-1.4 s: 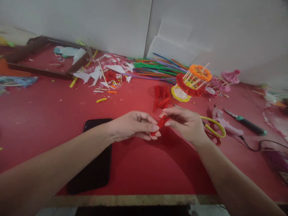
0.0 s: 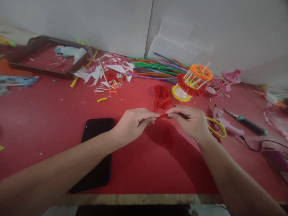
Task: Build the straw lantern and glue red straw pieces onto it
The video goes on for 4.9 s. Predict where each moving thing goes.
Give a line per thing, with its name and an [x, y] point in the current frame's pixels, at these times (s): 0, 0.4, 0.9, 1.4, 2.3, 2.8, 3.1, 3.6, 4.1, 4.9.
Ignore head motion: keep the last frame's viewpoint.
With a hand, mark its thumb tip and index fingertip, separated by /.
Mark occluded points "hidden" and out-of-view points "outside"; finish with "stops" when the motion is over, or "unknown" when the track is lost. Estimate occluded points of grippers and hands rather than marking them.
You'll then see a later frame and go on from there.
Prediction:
red and yellow handled scissors: [212, 126] [212, 126] [212, 126] [197, 119] [163, 113] [159, 109] [157, 107] [152, 105] [160, 102] [196, 107]
small bunch of red straw pieces: [162, 116] [157, 129] [153, 137] [151, 114] [124, 96] [124, 96] [124, 97] [121, 97] [119, 95] [130, 83]
left hand: [153, 119]/[160, 118] [160, 121]/[160, 128] [164, 134]/[162, 136] [155, 111]/[156, 115] [128, 96]/[126, 99] [128, 96]/[126, 100] [128, 96]/[126, 99] [126, 94]/[123, 97] [124, 93]/[121, 95] [131, 77]/[131, 76]
right hand: [169, 114]/[166, 114] [164, 121]/[161, 125] [165, 125]/[158, 130] [202, 125]/[205, 129] [158, 122]/[173, 123] [157, 117]/[169, 119] [155, 116]/[169, 118] [148, 114]/[166, 116] [152, 112]/[167, 112] [186, 113]/[197, 119]

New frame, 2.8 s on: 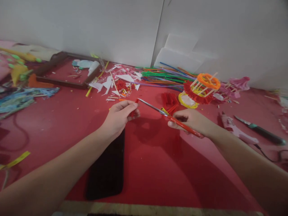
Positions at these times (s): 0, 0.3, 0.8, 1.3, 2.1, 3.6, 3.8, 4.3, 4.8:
red and yellow handled scissors: [170, 118] [169, 116] [165, 115] [172, 112] [207, 116] [223, 128] stops
small bunch of red straw pieces: [136, 104] [136, 105] [133, 106] [131, 104] [140, 91] [166, 112] [176, 130] [177, 136] [181, 135]
left hand: [140, 105]/[138, 108] [139, 104]/[137, 107] [137, 103]/[135, 105] [136, 102]/[132, 104] [140, 86]/[141, 86] [170, 111]/[167, 112] [181, 130]/[172, 130] [184, 139]/[175, 137] [189, 133]/[176, 136]
right hand: [167, 125]/[179, 126] [165, 124]/[179, 125] [159, 122]/[176, 124] [162, 119]/[176, 119] [196, 121]/[208, 126] [179, 152]/[176, 124] [177, 151]/[177, 120] [185, 151]/[191, 118] [178, 153]/[188, 117]

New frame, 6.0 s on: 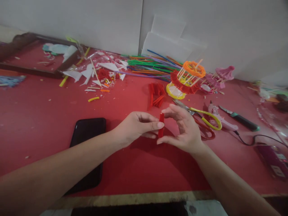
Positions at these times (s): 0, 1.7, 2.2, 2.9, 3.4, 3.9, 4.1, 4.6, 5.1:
red and yellow handled scissors: [198, 116] [196, 115] [165, 118] [159, 116] [159, 115] [155, 112] [151, 109] [159, 102] [199, 124]
small bunch of red straw pieces: [161, 125] [121, 102] [122, 106] [119, 108] [120, 108] [118, 107] [115, 106] [115, 105] [142, 100]
left hand: [166, 126]/[160, 128] [126, 103]/[123, 107] [125, 109]/[122, 112] [125, 110]/[121, 114] [125, 111]/[120, 115] [124, 109]/[120, 113] [123, 106]/[119, 112] [122, 104]/[119, 108] [146, 100]/[143, 102]
right hand: [158, 144]/[171, 105] [203, 127]/[207, 127] [165, 128]/[181, 129] [162, 123]/[174, 124] [160, 123]/[174, 122] [158, 119]/[172, 118] [155, 116]/[169, 117] [160, 108]/[176, 112] [198, 131]/[207, 138]

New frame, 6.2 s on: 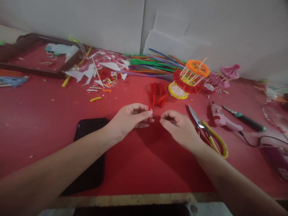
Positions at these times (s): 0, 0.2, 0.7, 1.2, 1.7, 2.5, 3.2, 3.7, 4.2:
small bunch of red straw pieces: [149, 114] [151, 115] [155, 122] [155, 124] [156, 122] [148, 113] [155, 119] stops
left hand: [156, 113]/[148, 112] [157, 114]/[149, 113] [160, 122]/[152, 117] [160, 125]/[149, 119] [157, 129]/[143, 121] [153, 113]/[147, 107] [160, 123]/[151, 117] [161, 125]/[151, 119] [160, 122]/[151, 120]
right hand: [161, 122]/[161, 123] [161, 116]/[164, 113] [159, 119]/[160, 115] [158, 118]/[159, 118] [156, 120]/[157, 120] [160, 123]/[164, 124] [157, 118]/[158, 123] stops

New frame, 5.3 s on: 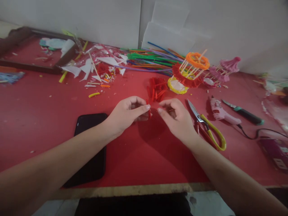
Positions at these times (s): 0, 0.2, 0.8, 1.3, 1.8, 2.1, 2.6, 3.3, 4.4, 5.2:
small bunch of red straw pieces: [148, 108] [148, 108] [152, 110] [152, 110] [147, 110] [149, 108] [151, 92] hidden hidden hidden
left hand: [153, 107]/[145, 108] [151, 106]/[144, 107] [157, 111]/[149, 111] [157, 112]/[148, 111] [151, 112]/[146, 110] [151, 110]/[145, 111] [153, 89]/[148, 92] [171, 144]/[166, 116] [169, 167]/[175, 137] [120, 149]/[145, 104]
right hand: [158, 111]/[159, 107] [156, 121]/[157, 123] [155, 114]/[155, 118] [153, 116]/[155, 119] [142, 72]/[139, 72] [155, 78]/[149, 69] [176, 113]/[173, 106] [173, 115]/[174, 103] [149, 106]/[142, 100] [162, 104]/[159, 95]

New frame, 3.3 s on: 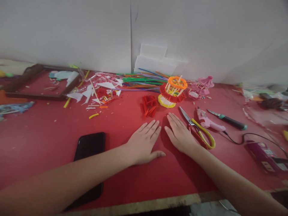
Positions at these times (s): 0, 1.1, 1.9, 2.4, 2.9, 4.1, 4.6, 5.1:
orange, red and yellow straw lantern: [173, 92] [173, 92] [173, 92] [171, 91] [170, 87] [137, 122] [137, 123] [140, 125]
pink glue gun: [208, 122] [208, 122] [208, 122] [208, 122] [208, 122] [225, 96] [179, 134] hidden
left hand: [166, 157]/[160, 129] [164, 180]/[169, 149] [118, 166]/[140, 120] [127, 101]/[126, 100] [131, 104]/[129, 93] [141, 131]/[126, 106] [134, 132]/[123, 108] [135, 137]/[128, 115]
right hand: [166, 128]/[166, 116] [144, 121]/[137, 117] [154, 119]/[151, 111] [180, 90]/[182, 92] [183, 87]/[182, 96] [218, 106]/[220, 98] [169, 134]/[161, 125] unknown

